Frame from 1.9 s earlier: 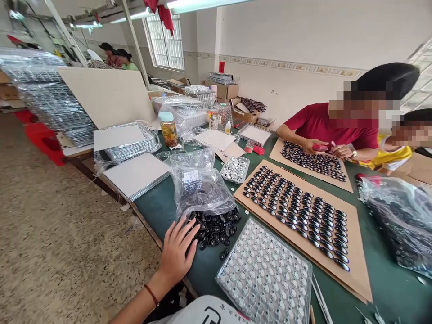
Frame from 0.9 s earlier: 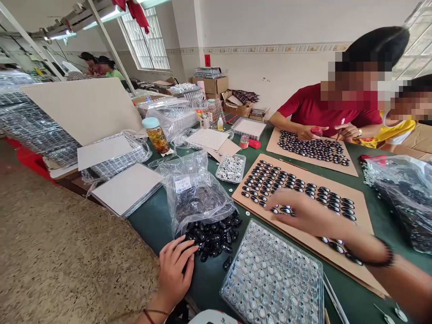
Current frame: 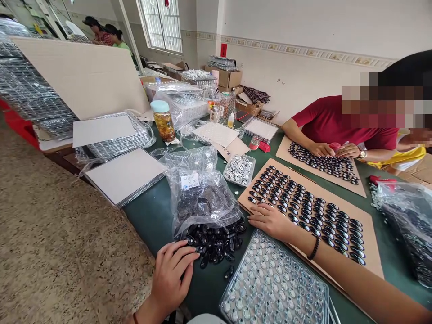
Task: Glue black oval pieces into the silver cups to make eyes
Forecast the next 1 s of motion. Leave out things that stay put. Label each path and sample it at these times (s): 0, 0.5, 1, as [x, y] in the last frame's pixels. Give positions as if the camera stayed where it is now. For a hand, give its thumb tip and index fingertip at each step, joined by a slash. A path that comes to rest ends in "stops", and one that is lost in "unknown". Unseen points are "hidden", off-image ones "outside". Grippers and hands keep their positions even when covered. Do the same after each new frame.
right hand: [255, 224]/[249, 224] [255, 220]/[248, 218] [238, 196]/[239, 198]

